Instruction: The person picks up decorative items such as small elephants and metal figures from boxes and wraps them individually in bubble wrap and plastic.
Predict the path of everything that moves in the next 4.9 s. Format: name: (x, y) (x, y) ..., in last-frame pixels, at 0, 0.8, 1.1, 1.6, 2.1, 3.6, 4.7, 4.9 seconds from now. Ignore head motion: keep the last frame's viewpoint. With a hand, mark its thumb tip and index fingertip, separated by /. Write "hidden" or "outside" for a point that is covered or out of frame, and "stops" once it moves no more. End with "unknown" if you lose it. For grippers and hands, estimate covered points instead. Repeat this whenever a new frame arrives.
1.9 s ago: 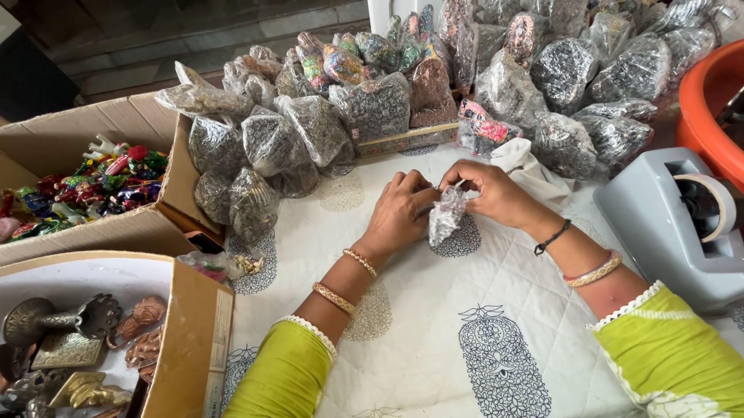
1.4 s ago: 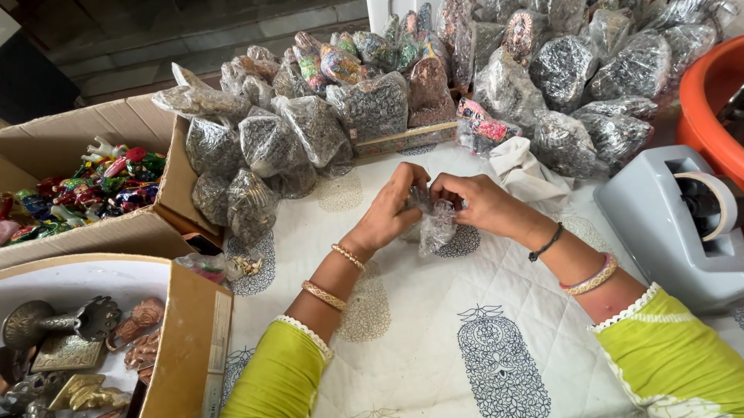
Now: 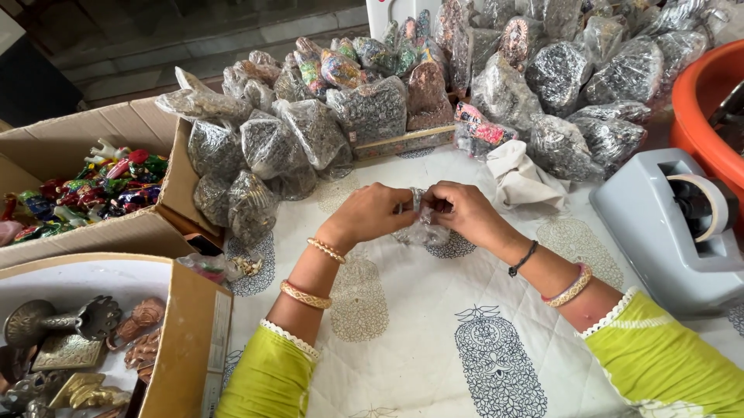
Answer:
left hand: (416, 223)/(404, 214) (393, 199)/(390, 196) (402, 214)/(398, 203) (412, 227)/(407, 206) (408, 216)/(409, 190) (415, 220)/(403, 199) stops
right hand: (430, 217)/(427, 203) (417, 217)/(414, 206) (415, 226)/(413, 209) (418, 216)/(419, 203) (416, 220)/(412, 208) (417, 214)/(432, 208) (416, 223)/(428, 205) (416, 224)/(426, 208)

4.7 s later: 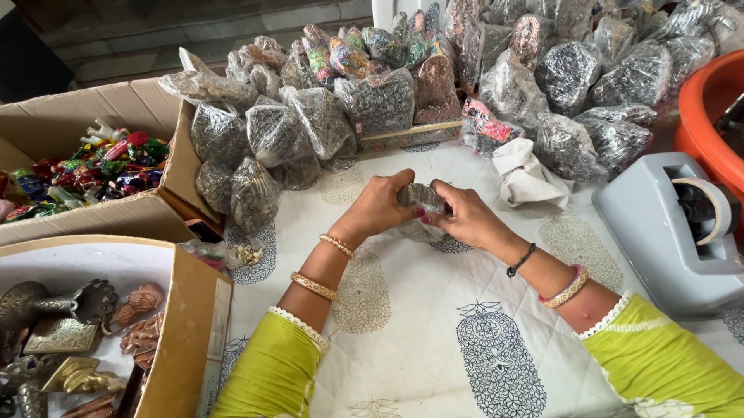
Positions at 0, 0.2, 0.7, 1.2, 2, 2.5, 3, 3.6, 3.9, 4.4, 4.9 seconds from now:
strip of clear adhesive tape: hidden hidden hidden hidden hidden (723, 234) (743, 241) outside outside (660, 296) (435, 191)
left hand: (421, 212)/(410, 192) (421, 210)/(409, 192) (421, 212)/(409, 195) (425, 211)/(415, 184) (426, 200)/(419, 179) (422, 192)/(407, 171) (421, 194)/(407, 175) (423, 194)/(409, 175) (425, 196)/(409, 172) stops
right hand: (423, 218)/(435, 200) (423, 218)/(434, 203) (438, 203)/(428, 198) (442, 206)/(432, 187) (684, 197)/(698, 177) (742, 230)/(735, 236) outside outside outside (663, 297)/(664, 290) (435, 192)/(440, 192)

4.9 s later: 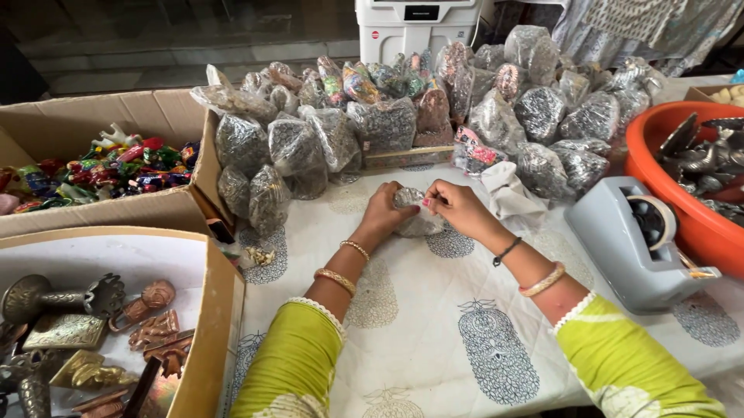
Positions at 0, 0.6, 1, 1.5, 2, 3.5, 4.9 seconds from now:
small metal figure in clear plastic wrap: (415, 212) (412, 211) (409, 214) (408, 216) (405, 216) (416, 215) (443, 200)
left hand: (419, 210)/(402, 190) (419, 211)/(404, 195) (411, 201)/(399, 198) (404, 201)/(393, 195) (406, 200)/(394, 197) (419, 213)/(416, 204) (420, 221)/(433, 214)
right hand: (427, 201)/(431, 202) (417, 202)/(427, 188) (414, 202)/(423, 196) (412, 209)/(418, 200) (424, 197)/(417, 198) (433, 183)/(427, 177) (498, 187)/(471, 201)

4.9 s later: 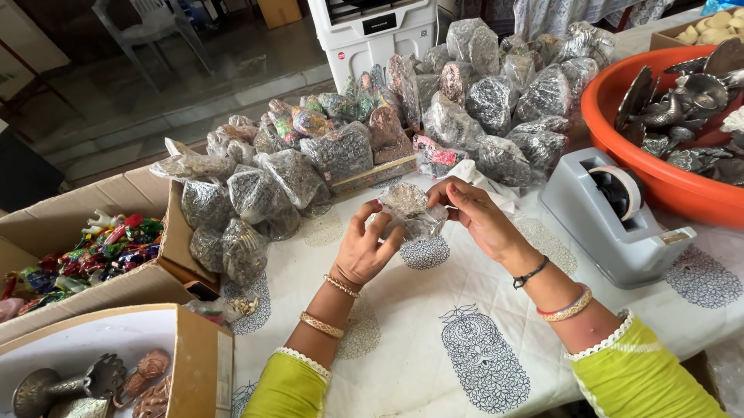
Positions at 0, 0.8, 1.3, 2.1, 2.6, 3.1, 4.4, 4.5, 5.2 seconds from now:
small metal figure in clear plastic wrap: (409, 210) (414, 220) (407, 228) (409, 236) (408, 234) (416, 233) stops
strip of clear adhesive tape: hidden hidden hidden (671, 210) (682, 236) (678, 264) (421, 227) (420, 225) hidden
left hand: (395, 234)/(403, 226) (409, 237)/(405, 205) (406, 222)/(406, 225) (409, 230)/(406, 231) (409, 229)/(406, 228) (417, 227)/(412, 225) (420, 227)/(419, 223) (419, 226)/(419, 223) (421, 237)/(416, 225)
right hand: (454, 187)/(435, 206) (453, 187)/(447, 189) (647, 200)/(658, 198) (682, 216)/(684, 220) (694, 250)/(710, 231) (693, 249)/(693, 259) (423, 230)/(431, 227) (423, 229)/(432, 223) (424, 230)/(435, 208)

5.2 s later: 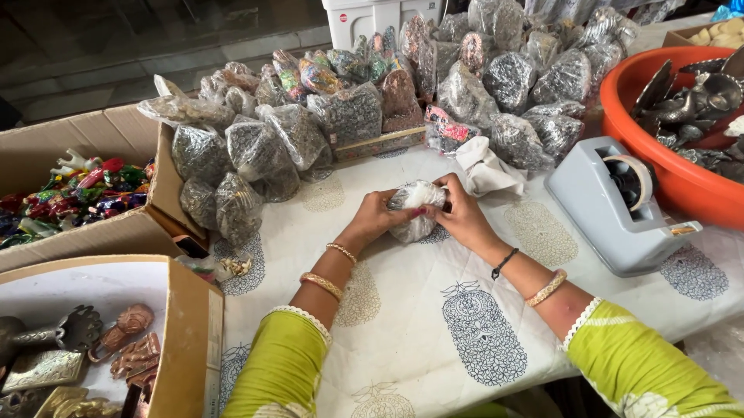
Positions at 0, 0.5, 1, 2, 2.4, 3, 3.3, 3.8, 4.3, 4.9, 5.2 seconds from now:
small metal figure in clear plastic wrap: (416, 210) (410, 205) (418, 199) (421, 199) (421, 202) (423, 202) (421, 203) (426, 206) (415, 202) (353, 177) (271, 158)
left hand: (419, 214)/(413, 202) (410, 202)/(407, 199) (385, 177)/(398, 211) (425, 219)/(407, 176) (424, 220)/(410, 177) (428, 220)/(412, 172) (427, 221)/(412, 171) (429, 229)/(435, 170) (422, 221)/(416, 170) (366, 194)/(348, 147) (297, 173)/(271, 125)
right hand: (422, 208)/(435, 187) (436, 194)/(434, 177) (429, 206)/(425, 181) (432, 204)/(428, 180) (427, 216)/(427, 179) (429, 216)/(430, 176) (428, 216)/(430, 173) (432, 220)/(429, 178) (432, 216)/(437, 178) (406, 266)/(418, 251) (396, 252)/(408, 254)

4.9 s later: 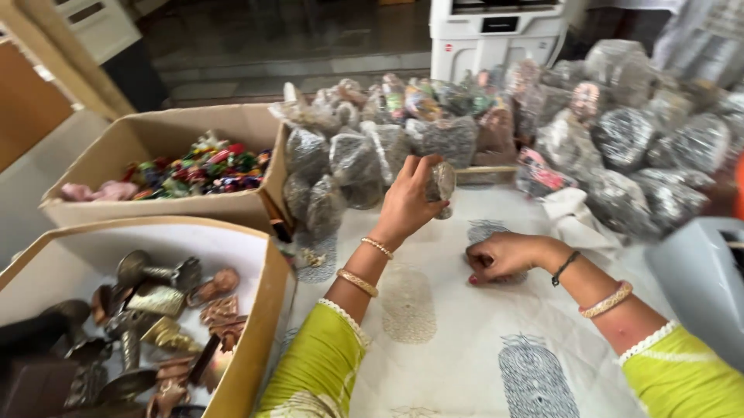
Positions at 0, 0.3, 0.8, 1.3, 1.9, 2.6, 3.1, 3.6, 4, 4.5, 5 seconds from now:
small metal figure in clear plastic wrap: (439, 186) (372, 156) (286, 153) (287, 159) (287, 162) (287, 164) (278, 172) (278, 172) (278, 172) hidden hidden
left hand: (446, 205)/(439, 158) (387, 174)/(374, 127) (295, 170)/(277, 128) (299, 182)/(270, 130) (280, 180)/(258, 138) (277, 178)/(261, 140) (320, 159)/(326, 132) (462, 247)/(472, 234) (465, 245)/(473, 236) (461, 241)/(470, 231) (458, 240)/(469, 229)
right hand: (470, 284)/(485, 273) (463, 267)/(474, 273) (461, 268)/(467, 273) (460, 268)/(467, 274) (460, 268)/(466, 275) (461, 267)/(465, 275) (460, 267)/(464, 274) (466, 294)/(483, 282) (493, 357)/(520, 339) outside outside

